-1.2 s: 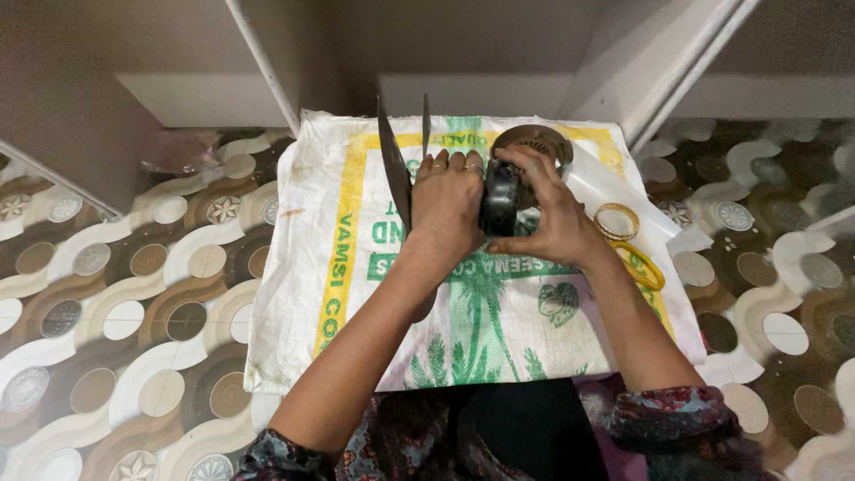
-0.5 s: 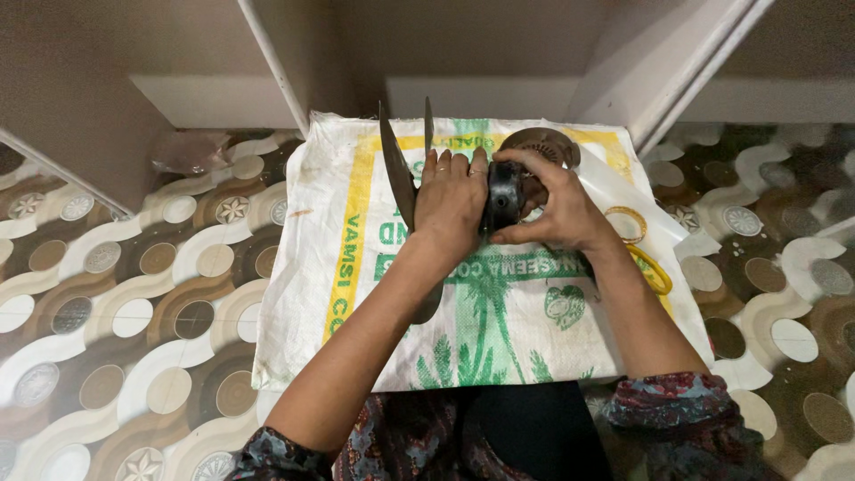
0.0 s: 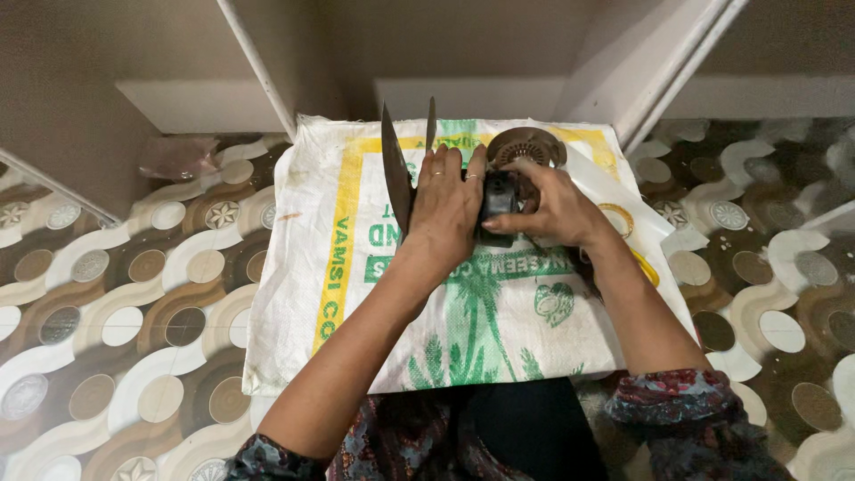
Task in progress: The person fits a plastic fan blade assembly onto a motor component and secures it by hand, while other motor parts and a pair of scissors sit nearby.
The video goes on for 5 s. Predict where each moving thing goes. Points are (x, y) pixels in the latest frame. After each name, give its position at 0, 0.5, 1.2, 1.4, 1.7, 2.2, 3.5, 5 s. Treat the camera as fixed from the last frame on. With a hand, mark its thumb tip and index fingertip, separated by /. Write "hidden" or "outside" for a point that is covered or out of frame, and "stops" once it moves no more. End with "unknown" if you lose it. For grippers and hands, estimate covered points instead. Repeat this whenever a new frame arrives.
black motor with grey fan blades: (490, 203) (479, 205) (483, 202) (481, 202) (470, 194) (477, 189) (477, 188) (491, 186)
left hand: (465, 223)/(476, 142) (459, 230)/(467, 177) (453, 232)/(462, 184) (458, 226)/(463, 176) (447, 227)/(445, 175) (461, 238)/(447, 148) (449, 206)/(453, 138) (479, 177)/(489, 153)
right hand: (493, 235)/(500, 174) (482, 245)/(484, 165) (485, 241)/(489, 169) (485, 243)/(486, 172) (500, 203)/(514, 177) (498, 186)/(504, 196) (504, 204)/(512, 217) (480, 192)/(499, 163)

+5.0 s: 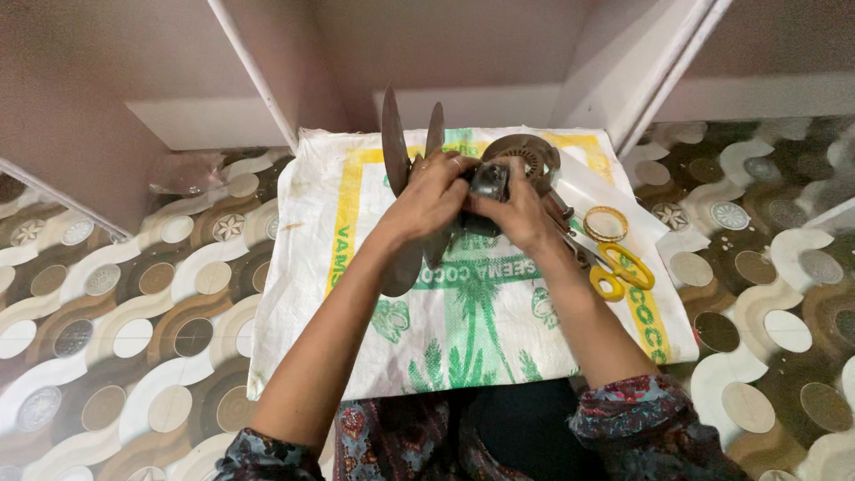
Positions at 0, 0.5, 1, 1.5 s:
black motor with grey fan blades: (478, 191) (476, 199) (478, 200) (431, 186)
round vented metal motor cover: (524, 162) (524, 162) (524, 162) (503, 144)
left hand: (466, 183)/(476, 159) (461, 232)/(470, 141) (470, 227)/(474, 156) (462, 216)/(414, 146)
right hand: (467, 198)/(486, 169) (502, 169)/(485, 170) (496, 196)/(497, 169) (498, 172)/(513, 155)

